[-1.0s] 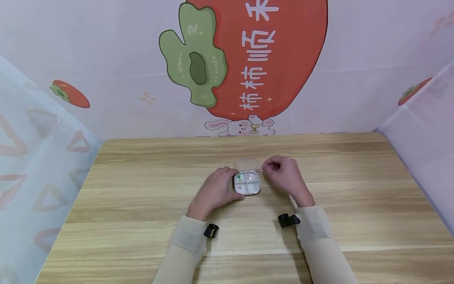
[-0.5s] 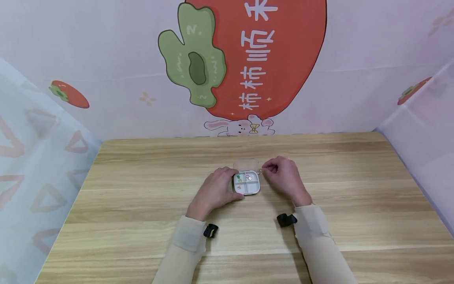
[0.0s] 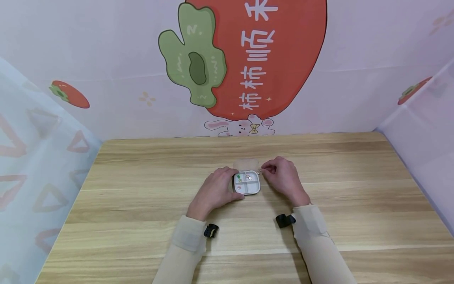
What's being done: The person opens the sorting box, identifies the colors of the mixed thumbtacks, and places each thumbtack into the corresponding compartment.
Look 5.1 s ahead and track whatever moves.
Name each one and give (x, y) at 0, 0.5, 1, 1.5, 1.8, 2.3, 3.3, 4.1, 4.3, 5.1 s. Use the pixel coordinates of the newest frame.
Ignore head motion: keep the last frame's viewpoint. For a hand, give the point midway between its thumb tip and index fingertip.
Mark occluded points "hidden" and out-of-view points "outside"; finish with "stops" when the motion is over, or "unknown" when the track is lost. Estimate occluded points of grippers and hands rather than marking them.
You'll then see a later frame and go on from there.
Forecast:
blue thumbtack: hidden hidden hidden hidden hidden hidden (265, 165) (263, 168) (258, 173) (250, 182)
right hand: (259, 171) (259, 171) (259, 172) (259, 173) (259, 172) (261, 170) (264, 165) (261, 169) (255, 175) (249, 185)

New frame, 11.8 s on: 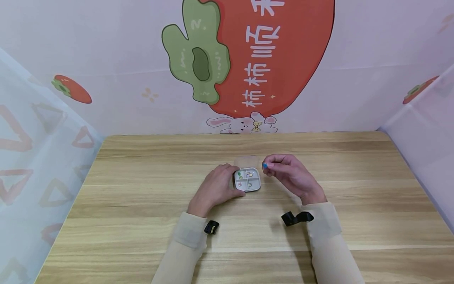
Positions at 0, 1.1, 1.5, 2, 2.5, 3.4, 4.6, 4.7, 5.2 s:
blue thumbtack: (265, 166) (253, 180) (252, 182) stops
right hand: (264, 166) (251, 182) (251, 183) (250, 183) (251, 184) (254, 181) (263, 175) (263, 174) (259, 162)

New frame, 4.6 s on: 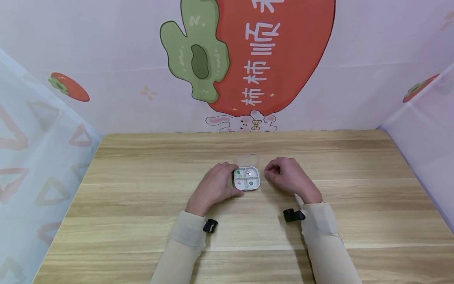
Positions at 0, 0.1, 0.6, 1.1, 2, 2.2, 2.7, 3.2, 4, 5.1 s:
right hand: (263, 174) (263, 173) (259, 161) (252, 158) (252, 167) (252, 170) (251, 172) (249, 178) (246, 180) (246, 180)

